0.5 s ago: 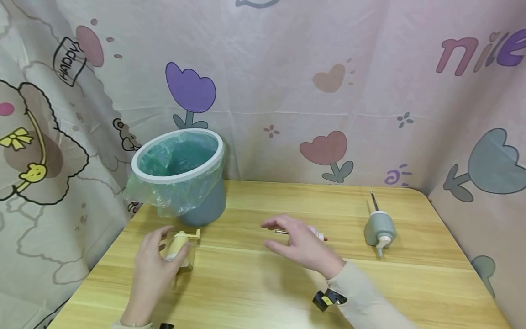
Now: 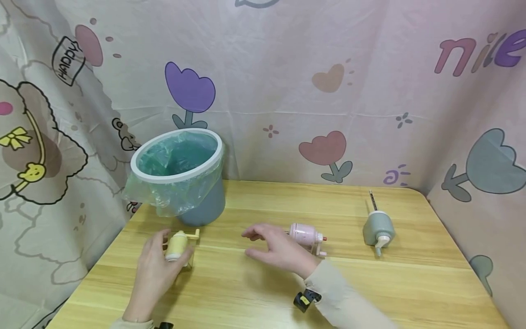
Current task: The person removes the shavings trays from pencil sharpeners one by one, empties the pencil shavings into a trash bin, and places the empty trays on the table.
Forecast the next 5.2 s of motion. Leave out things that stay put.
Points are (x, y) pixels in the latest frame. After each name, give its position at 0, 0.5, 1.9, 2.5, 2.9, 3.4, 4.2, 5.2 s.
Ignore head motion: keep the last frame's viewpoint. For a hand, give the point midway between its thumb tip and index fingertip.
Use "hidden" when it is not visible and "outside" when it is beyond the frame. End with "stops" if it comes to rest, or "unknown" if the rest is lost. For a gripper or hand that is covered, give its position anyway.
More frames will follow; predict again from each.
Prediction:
yellow pencil sharpener: (178, 249) (178, 248) (258, 253) (282, 268) (287, 265) (297, 254) (294, 253) (289, 252)
left hand: (173, 242) (174, 249) (257, 260) (280, 276) (286, 270) (283, 267) (278, 266) (274, 263)
right hand: (238, 246) (235, 249) (276, 256) (287, 272) (291, 273) (299, 259) (295, 256) (291, 255)

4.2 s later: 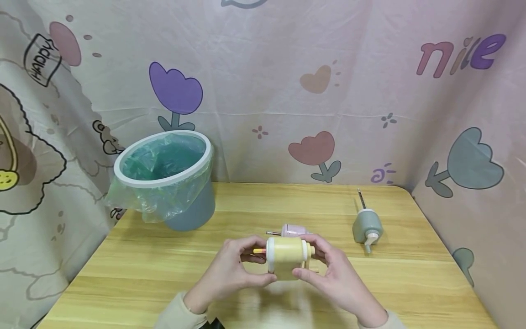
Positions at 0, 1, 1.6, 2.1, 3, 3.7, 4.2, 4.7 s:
yellow pencil sharpener: (286, 256) (281, 255) (280, 255) (279, 253) (274, 257) (262, 261) (260, 261) (275, 258)
clear yellowish shavings tray: hidden hidden hidden hidden hidden hidden (243, 274) (235, 260)
left hand: (270, 269) (266, 267) (264, 267) (263, 265) (259, 268) (247, 273) (242, 273) (222, 264)
right hand: (288, 258) (284, 257) (282, 257) (280, 254) (274, 260) (255, 265) (254, 264) (268, 259)

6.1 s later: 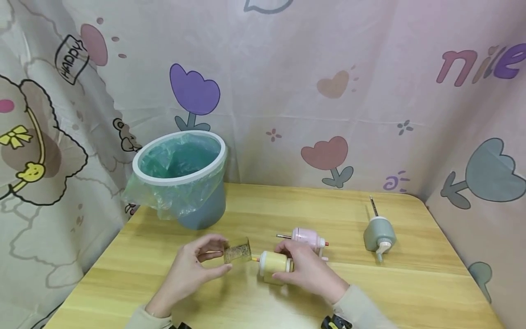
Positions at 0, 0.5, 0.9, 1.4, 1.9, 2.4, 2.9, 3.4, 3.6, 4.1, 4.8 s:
clear yellowish shavings tray: (238, 252) (232, 249) (208, 224) (189, 200) (178, 178) (171, 159) (174, 150) (177, 152) (175, 148) (177, 141) (180, 146)
left hand: (224, 258) (217, 252) (190, 231) (170, 205) (159, 182) (154, 161) (160, 150) (171, 152) (171, 149) (175, 145) (175, 145)
right hand: (268, 270) (264, 262) (244, 230) (214, 177) (202, 168) stops

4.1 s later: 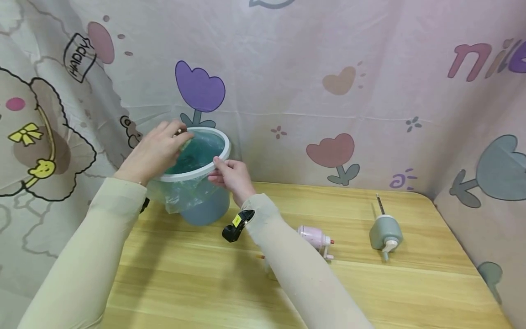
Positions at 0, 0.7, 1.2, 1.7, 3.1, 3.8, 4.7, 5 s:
clear yellowish shavings tray: (182, 139) (185, 144) (183, 138) (176, 138) (204, 167) (215, 204) (231, 241) (237, 250)
left hand: (180, 142) (180, 142) (179, 143) (174, 141) (188, 171) (198, 209) (216, 244) (222, 253)
right hand: (206, 163) (205, 163) (206, 163) (205, 163) (243, 216) (268, 247) (276, 263) (275, 266)

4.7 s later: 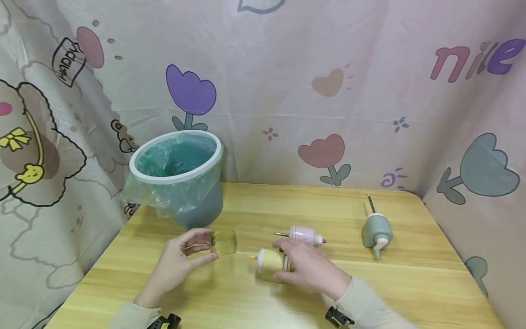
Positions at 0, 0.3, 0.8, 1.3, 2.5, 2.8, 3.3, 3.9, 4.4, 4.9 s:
yellow pencil sharpener: (272, 265) (273, 265) (274, 263) (280, 265) (278, 272) (274, 272) (280, 272) (285, 272) (287, 272) (289, 273)
clear yellowish shavings tray: (224, 242) (230, 252) (239, 260) (252, 266) (259, 278) hidden hidden hidden hidden hidden
left hand: (208, 246) (215, 255) (223, 263) (236, 266) (257, 279) (265, 285) (265, 281) (254, 275) (248, 271) (248, 267)
right hand: (268, 263) (268, 266) (269, 265) (275, 268) (273, 275) (270, 275) (275, 275) (280, 275) (283, 274) (307, 246)

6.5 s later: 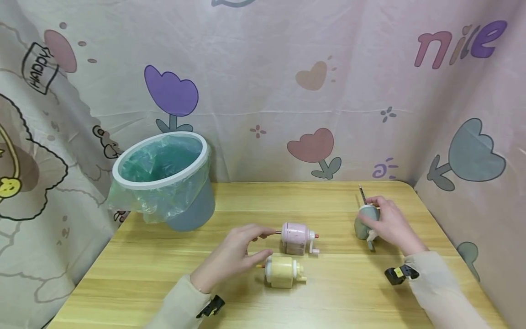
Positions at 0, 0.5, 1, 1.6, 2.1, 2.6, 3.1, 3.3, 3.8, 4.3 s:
gray-green pencil sharpener: (367, 223) (366, 222) (367, 223) (358, 216) (344, 214) (318, 231) (300, 244) (297, 247) (295, 253) (292, 255)
left hand: (269, 245) (281, 246) (283, 248) (282, 244) (283, 239) (287, 240) (283, 250) (282, 252) (281, 257) (279, 258)
right hand: (360, 210) (359, 212) (367, 216) (354, 210) (335, 205) (306, 225) (287, 240) (284, 244) (281, 252) (279, 253)

